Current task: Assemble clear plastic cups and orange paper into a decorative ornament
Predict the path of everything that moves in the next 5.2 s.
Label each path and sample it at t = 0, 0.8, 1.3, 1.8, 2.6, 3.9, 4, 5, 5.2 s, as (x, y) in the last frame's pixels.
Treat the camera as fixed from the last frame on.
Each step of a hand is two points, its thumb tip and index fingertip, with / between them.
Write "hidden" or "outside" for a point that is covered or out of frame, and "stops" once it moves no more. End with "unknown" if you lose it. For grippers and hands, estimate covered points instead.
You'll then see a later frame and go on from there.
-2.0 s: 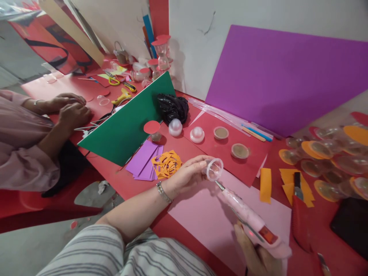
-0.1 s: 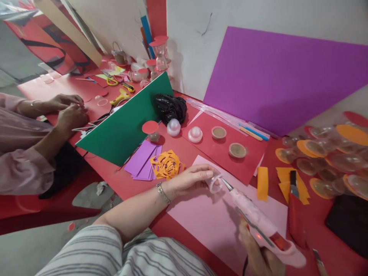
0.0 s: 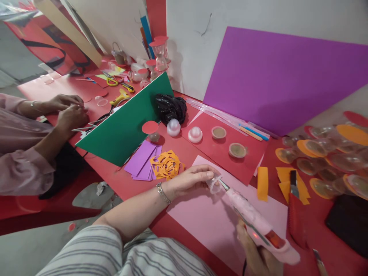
clear plastic cup: (216, 186) (215, 184) (215, 176) (218, 179) (221, 182) (218, 179) (218, 179) (224, 192) (226, 199)
pink hot glue gun: (259, 224) (261, 225) (322, 239) outside outside outside stops
orange paper square: (294, 190) (294, 190) (294, 190) (294, 190) (294, 190) (295, 183) (298, 185) (229, 204) (229, 205)
left hand: (214, 175)/(218, 179) (216, 174)/(217, 177) (213, 167)/(216, 168) (220, 171)/(221, 170) (222, 173)/(222, 174) (218, 170)/(219, 172) (218, 169)/(217, 170) (228, 201)/(233, 188) (230, 211)/(236, 186)
right hand: (242, 237)/(236, 227) (243, 233)/(238, 228) (276, 231)/(276, 231) outside outside (291, 192)/(300, 192) (309, 195)/(309, 196) (259, 207)/(256, 206) (252, 208)/(248, 205)

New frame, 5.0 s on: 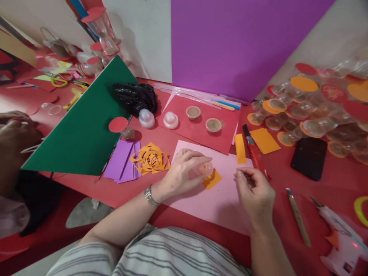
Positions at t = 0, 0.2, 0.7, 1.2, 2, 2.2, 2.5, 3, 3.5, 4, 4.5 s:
clear plastic cup: (205, 169) (210, 174) (211, 175) (211, 176) (211, 177) (211, 177) (211, 176) (208, 176) (207, 178) (201, 180) (200, 181)
orange paper square: (212, 179) (212, 179) (212, 177) (211, 177) (212, 178) (212, 178) (210, 178) (206, 176) (205, 177) (200, 179) (198, 181)
left hand: (210, 176)/(213, 163) (215, 184)/(216, 161) (213, 187)/(214, 156) (210, 184)/(213, 157) (209, 183)/(214, 159) (209, 183)/(214, 160) (212, 183)/(214, 156) (209, 192)/(202, 140) (193, 166)/(198, 142) (189, 163)/(197, 153) (189, 163)/(196, 157)
right hand: (238, 172)/(237, 172) (232, 175)/(229, 174) (242, 175)/(237, 175) (242, 174)/(239, 175) (243, 175)/(241, 175) (243, 175)/(240, 175) (221, 181)/(215, 175) (211, 179)/(206, 173) (210, 181)/(207, 173) (207, 183)/(203, 173) (207, 185)/(206, 176)

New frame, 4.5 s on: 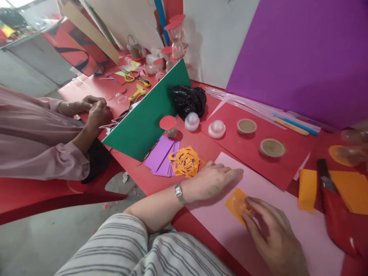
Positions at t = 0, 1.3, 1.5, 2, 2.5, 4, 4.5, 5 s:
clear plastic cup: (241, 205) (251, 205) (247, 204) (243, 205) (245, 207) (238, 209) stops
orange paper square: (238, 205) (248, 204) (245, 203) (241, 203) (242, 205) (235, 208) (239, 207) (239, 207)
right hand: (250, 215)/(249, 203) (259, 213)/(259, 197) (255, 212)/(248, 199) (250, 210)/(246, 200) (243, 210)/(246, 200) (243, 213)/(241, 204) (244, 215)/(247, 201) (242, 213)/(238, 206)

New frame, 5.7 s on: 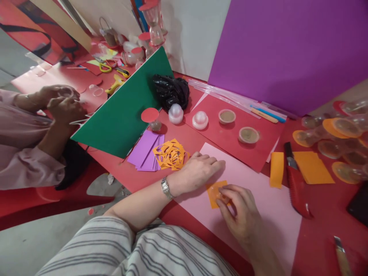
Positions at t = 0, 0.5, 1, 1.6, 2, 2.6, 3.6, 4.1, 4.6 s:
right hand: (220, 198)/(218, 191) (223, 198)/(222, 190) (223, 196)/(223, 189) (222, 198)/(220, 190) (222, 200)/(223, 184) (225, 199)/(227, 185) (229, 198)/(224, 188) (225, 197)/(224, 190) (226, 194)/(229, 188)

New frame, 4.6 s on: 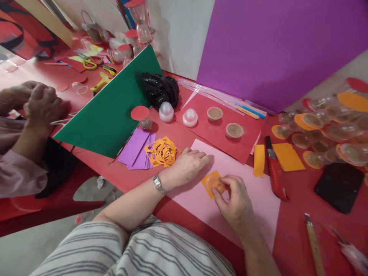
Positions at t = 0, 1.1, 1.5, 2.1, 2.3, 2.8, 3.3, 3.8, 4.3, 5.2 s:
clear plastic cup: (216, 185) (215, 184) (214, 184) (231, 178) (225, 179) (225, 178) (228, 168) (232, 166) (223, 171) (223, 174)
pink hot glue gun: (355, 257) (355, 257) (355, 257) (355, 257) (355, 257) (355, 257) (355, 257) (355, 257) (355, 257) outside
orange paper square: (213, 184) (213, 184) (213, 183) (231, 175) (224, 176) (225, 174) (229, 164) (234, 162) (225, 166) (223, 174)
left hand: (203, 163)/(210, 161) (202, 163)/(210, 161) (203, 162)/(209, 162) (224, 185)/(221, 148) (229, 196)/(222, 155) (231, 193)/(226, 161) (240, 187)/(229, 162) (243, 173)/(231, 159) (232, 183)/(226, 161) (226, 178)/(229, 158)
right hand: (216, 186)/(219, 180) (217, 187)/(218, 178) (220, 188)/(215, 179) (230, 187)/(247, 175) (224, 190)/(235, 179) (230, 193)/(232, 175) (230, 176)/(234, 167) (244, 171)/(237, 173) (232, 176)/(231, 175) outside

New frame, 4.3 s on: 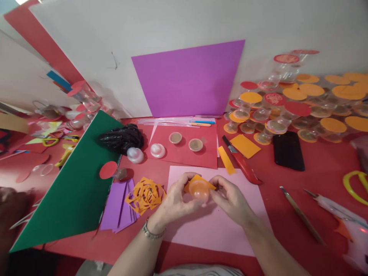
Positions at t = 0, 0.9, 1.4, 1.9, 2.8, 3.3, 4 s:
pink hot glue gun: (348, 223) (349, 218) (326, 217) (305, 216) (237, 215) (230, 207) (242, 211)
orange paper square: (200, 186) (203, 193) (196, 192) (197, 194) stops
left hand: (208, 201)/(199, 180) (205, 196)/(202, 175) (198, 189)/(200, 181) (193, 190)/(195, 185) (198, 199)/(196, 192) (197, 199)/(196, 194) (195, 202)/(199, 193)
right hand: (210, 192)/(209, 191) (341, 213)/(346, 214) unknown

